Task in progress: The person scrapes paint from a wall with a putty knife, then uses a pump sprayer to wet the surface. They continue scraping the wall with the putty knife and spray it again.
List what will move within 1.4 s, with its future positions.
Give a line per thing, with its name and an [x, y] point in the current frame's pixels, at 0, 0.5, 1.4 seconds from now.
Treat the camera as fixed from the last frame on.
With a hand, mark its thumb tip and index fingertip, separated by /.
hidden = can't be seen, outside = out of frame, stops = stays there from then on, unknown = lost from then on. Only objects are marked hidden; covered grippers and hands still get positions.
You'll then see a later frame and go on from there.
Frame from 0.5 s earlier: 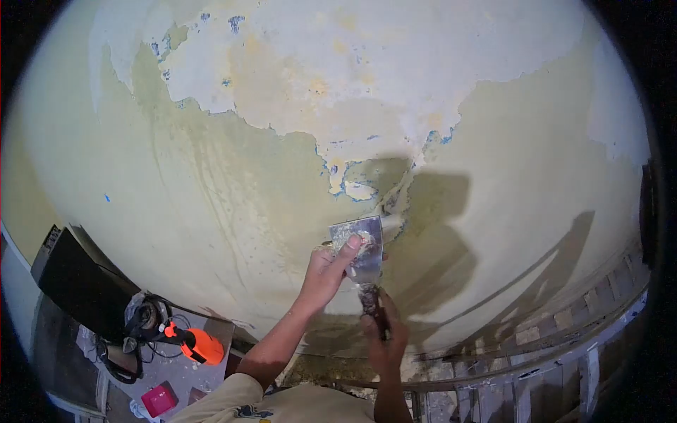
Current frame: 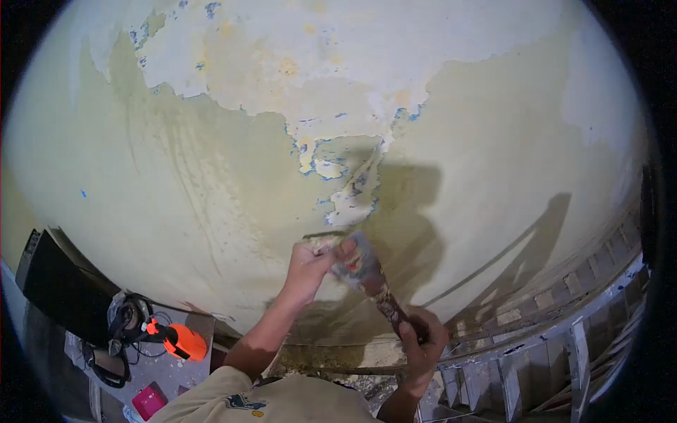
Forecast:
metal putty knife with dark handle: [372, 279] [415, 298] [387, 324]
left hand: [343, 241]/[347, 241] [316, 258]/[330, 268] [336, 311]/[339, 305]
right hand: [403, 324]/[411, 311] [427, 348]/[447, 334] [449, 330]/[450, 322]

